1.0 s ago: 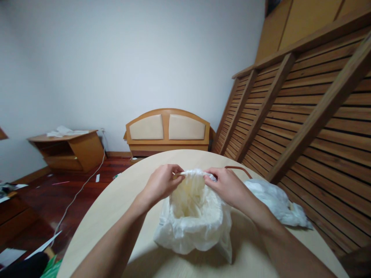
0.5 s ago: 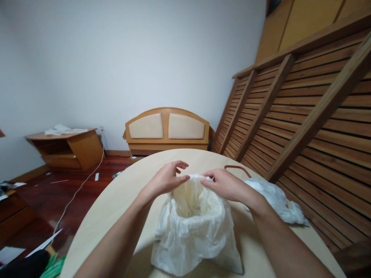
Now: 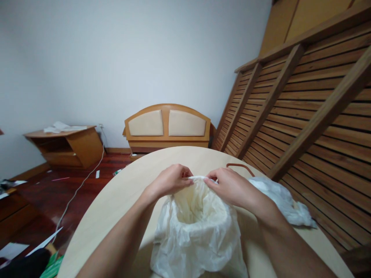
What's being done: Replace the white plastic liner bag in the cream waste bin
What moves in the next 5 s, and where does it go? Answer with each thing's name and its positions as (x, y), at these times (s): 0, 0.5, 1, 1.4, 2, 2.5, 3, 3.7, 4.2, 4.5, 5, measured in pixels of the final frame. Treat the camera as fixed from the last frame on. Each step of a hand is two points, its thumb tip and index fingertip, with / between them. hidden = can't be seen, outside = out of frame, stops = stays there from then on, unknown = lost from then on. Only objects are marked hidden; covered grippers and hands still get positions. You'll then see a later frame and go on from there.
white plastic liner bag: (198, 230) (201, 223) (202, 214) (203, 206) (205, 206) (207, 208) (200, 210) (193, 213) (200, 215) (197, 214) (200, 222)
cream waste bin: (198, 218) (201, 211) (201, 202) (200, 199) (202, 199) (205, 199) (197, 199) (193, 195) (197, 201) (196, 201) (195, 207)
left hand: (192, 181)/(192, 183) (194, 175)/(196, 176) (191, 175)/(192, 173) (189, 172)/(191, 169) (189, 175)/(192, 172) (195, 178)/(195, 164) (187, 171)/(189, 170) (182, 172)/(186, 173) (189, 177)/(194, 177) (187, 174)/(190, 175) (197, 181)/(198, 182)
right hand: (204, 179)/(207, 189) (206, 175)/(200, 175) (205, 170)/(199, 166) (204, 172)/(199, 164) (209, 172)/(203, 165) (213, 173)/(208, 172) (206, 175)/(204, 169) (196, 204)/(191, 199) (208, 177)/(200, 172) (207, 176)/(203, 172) (202, 201)/(195, 198)

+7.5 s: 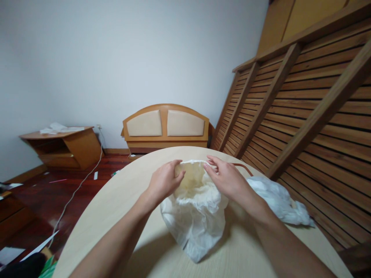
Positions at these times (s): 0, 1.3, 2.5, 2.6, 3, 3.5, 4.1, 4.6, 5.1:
white plastic liner bag: (194, 210) (190, 201) (188, 195) (188, 194) (187, 194) (187, 196) (198, 209) (195, 210) (192, 211)
cream waste bin: (192, 196) (190, 190) (188, 187) (188, 187) (187, 186) (188, 188) (197, 197) (195, 197) (192, 197)
left hand: (183, 171)/(182, 162) (187, 185)/(187, 182) (192, 181)/(191, 176) (193, 181)/(190, 175) (190, 178)/(187, 178) (183, 163)/(181, 153) (188, 178)/(199, 168) (185, 179)/(193, 172) (184, 171)/(187, 173)
right hand: (204, 164)/(205, 157) (202, 189)/(201, 166) unknown

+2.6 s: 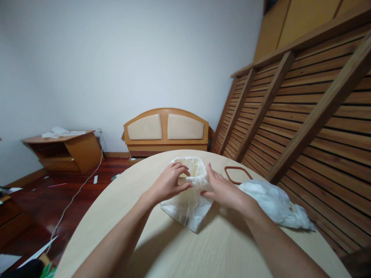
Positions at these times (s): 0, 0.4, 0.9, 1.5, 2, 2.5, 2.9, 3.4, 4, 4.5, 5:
white plastic liner bag: (188, 197) (187, 197) (187, 199) (198, 212) (195, 213) (192, 214) (185, 208) (188, 203) (190, 198) (192, 202) (195, 202)
cream waste bin: (188, 190) (187, 189) (188, 191) (196, 200) (195, 200) (192, 200) (186, 195) (187, 193) (189, 190) (191, 193) (193, 192)
left hand: (193, 185)/(190, 178) (190, 181)/(187, 182) (183, 166)/(181, 156) (188, 181)/(199, 171) (185, 183)/(192, 175) (184, 175)/(187, 176) (176, 169)/(178, 174) (181, 165)/(177, 157) (190, 181)/(182, 184) (193, 194)/(183, 191) (194, 194)/(188, 188)

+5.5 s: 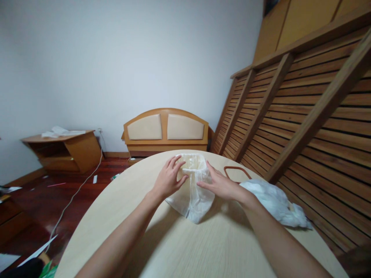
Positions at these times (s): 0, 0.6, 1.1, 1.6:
left hand: (187, 175)/(186, 162) (180, 190)/(168, 172) (167, 187)/(164, 175) (161, 184)/(162, 182)
right hand: (197, 183)/(203, 158) (207, 190)/(214, 168) (216, 179)/(210, 174) (216, 177)/(211, 178)

